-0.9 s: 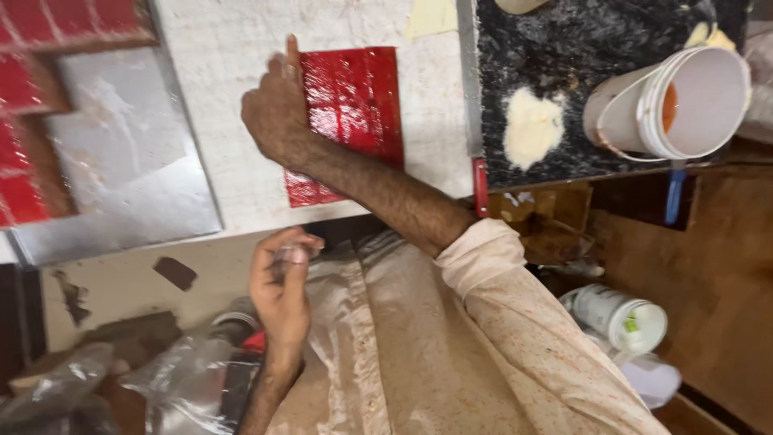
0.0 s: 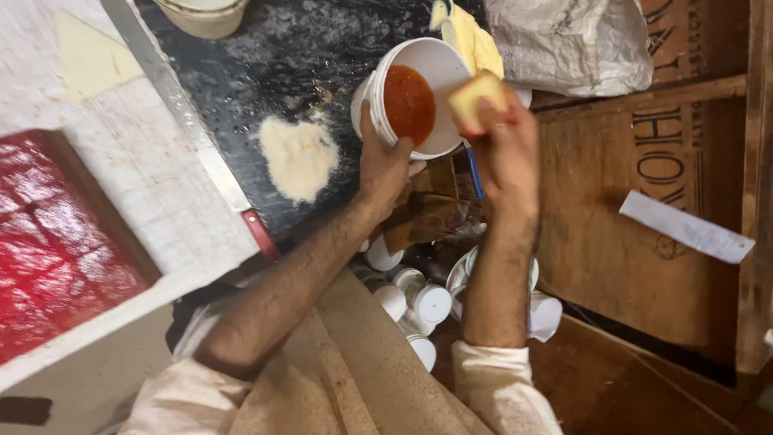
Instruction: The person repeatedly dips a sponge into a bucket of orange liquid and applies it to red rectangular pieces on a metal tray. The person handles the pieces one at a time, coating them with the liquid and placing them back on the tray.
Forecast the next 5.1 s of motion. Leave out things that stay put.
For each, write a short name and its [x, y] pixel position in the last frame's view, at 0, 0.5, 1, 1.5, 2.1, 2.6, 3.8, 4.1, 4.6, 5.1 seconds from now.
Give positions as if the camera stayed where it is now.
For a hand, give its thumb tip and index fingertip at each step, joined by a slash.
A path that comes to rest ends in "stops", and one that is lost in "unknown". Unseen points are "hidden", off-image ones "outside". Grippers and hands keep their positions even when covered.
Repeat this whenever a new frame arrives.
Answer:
white plastic bucket of orange glaze: [411, 99] [427, 118] [422, 119] [427, 124] [419, 106] stops
red-topped sponge cake cube: [476, 103] [414, 112] [411, 118] [415, 120] [442, 109] [468, 93] [228, 123] [232, 116] [223, 116] [205, 146]
left hand: [412, 140]/[368, 105] [418, 172]/[378, 120] [413, 171]/[373, 121] [412, 179]/[373, 130] [417, 151]/[371, 112] [371, 182]/[362, 163] [209, 265]/[204, 244] [185, 269]/[182, 248] [181, 273]/[171, 248] [26, 369]/[14, 335]
right hand: [481, 102]/[483, 74] [405, 120]/[403, 103] [416, 122]/[416, 89] [405, 136]/[412, 117] [480, 96]/[435, 71] [505, 75]/[453, 52] [247, 107]/[277, 82] [265, 100]/[296, 69] [248, 113]/[286, 81] [239, 126]/[287, 77]

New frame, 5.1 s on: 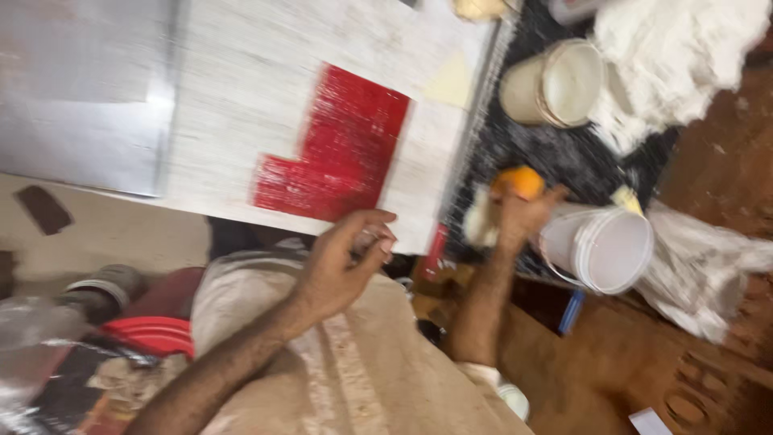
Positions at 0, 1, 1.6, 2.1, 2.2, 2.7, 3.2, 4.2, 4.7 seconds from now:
white plastic bucket of orange glaze: [597, 247] [597, 247] [597, 247] [617, 248] [608, 250] [605, 257] [609, 262] [630, 243] [652, 248]
red-topped sponge cake cube: [518, 185] outside outside hidden hidden hidden hidden hidden hidden
red-topped sponge cake cube: [274, 184] [274, 184] [318, 163] [700, 307] [662, 290] [594, 250] [600, 257] [663, 256] [674, 250]
left hand: [386, 241]/[390, 216] outside [182, 154]/[185, 134] [624, 287]/[601, 234] [626, 280]/[610, 227] [589, 287]/[602, 236] [585, 287]/[598, 238] [600, 266]/[596, 215] [595, 274]/[579, 241]
right hand: [511, 177]/[572, 179] [22, 32]/outside [298, 188]/[316, 129] [730, 312]/[724, 292] [673, 289]/[689, 272] [598, 249]/[600, 236] [611, 262]/[625, 244] [721, 278]/[689, 238] [720, 277]/[699, 231]

